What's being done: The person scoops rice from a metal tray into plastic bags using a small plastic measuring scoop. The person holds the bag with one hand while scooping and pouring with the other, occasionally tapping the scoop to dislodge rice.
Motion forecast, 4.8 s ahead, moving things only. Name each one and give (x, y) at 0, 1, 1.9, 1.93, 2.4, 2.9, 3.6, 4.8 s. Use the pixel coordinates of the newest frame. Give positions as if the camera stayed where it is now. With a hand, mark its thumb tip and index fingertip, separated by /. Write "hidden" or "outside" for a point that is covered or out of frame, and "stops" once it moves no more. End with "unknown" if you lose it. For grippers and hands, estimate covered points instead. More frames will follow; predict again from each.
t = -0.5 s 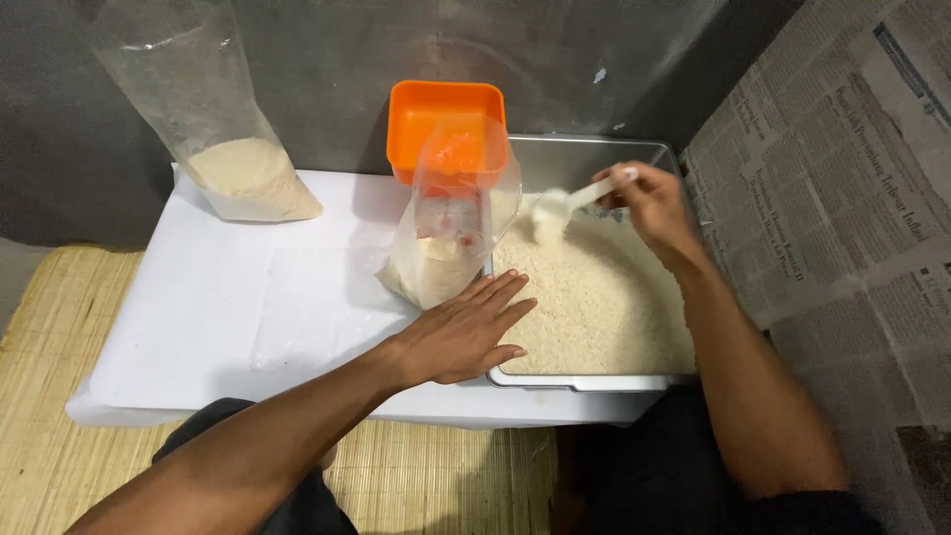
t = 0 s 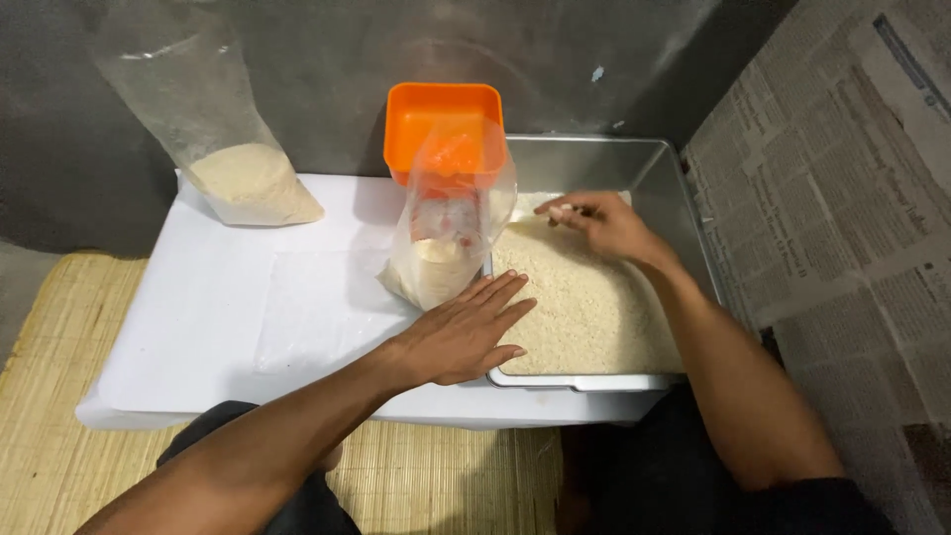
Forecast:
white plastic measuring scoop: (538, 217) (602, 196) (596, 199) (597, 196) (594, 198) (594, 200) (515, 164) (586, 204)
left hand: (518, 350)/(529, 303) (520, 352)/(534, 303) (524, 352)/(527, 303) (524, 352)/(527, 303) (524, 354)/(531, 301) (541, 382)/(578, 345) (483, 249)/(454, 242) (525, 359)/(534, 305)
right hand: (551, 213)/(541, 209) (627, 173)/(617, 192) (650, 160)/(630, 174) (651, 162)/(630, 175) (641, 159)/(621, 175) (641, 162)/(623, 176) (595, 184)/(576, 175) (598, 223)/(597, 219)

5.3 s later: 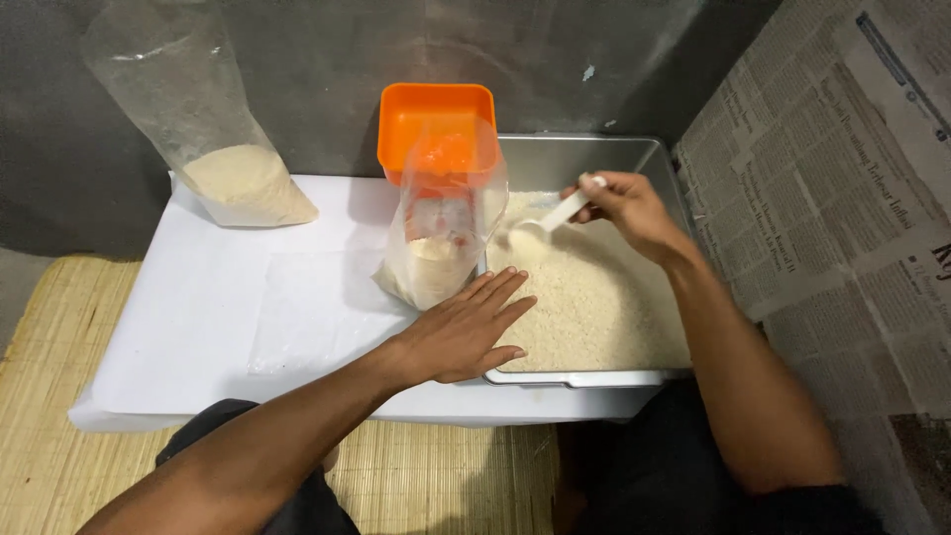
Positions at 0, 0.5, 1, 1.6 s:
white plastic measuring scoop: (551, 221) (577, 199) (574, 202) (577, 142)
left hand: (519, 352)/(527, 302) (518, 352)/(528, 303) (535, 381)/(565, 330) (457, 244)/(437, 232)
right hand: (582, 178)/(568, 193) (625, 159)/(601, 177) (622, 162)/(601, 177) (677, 115)/(626, 115)

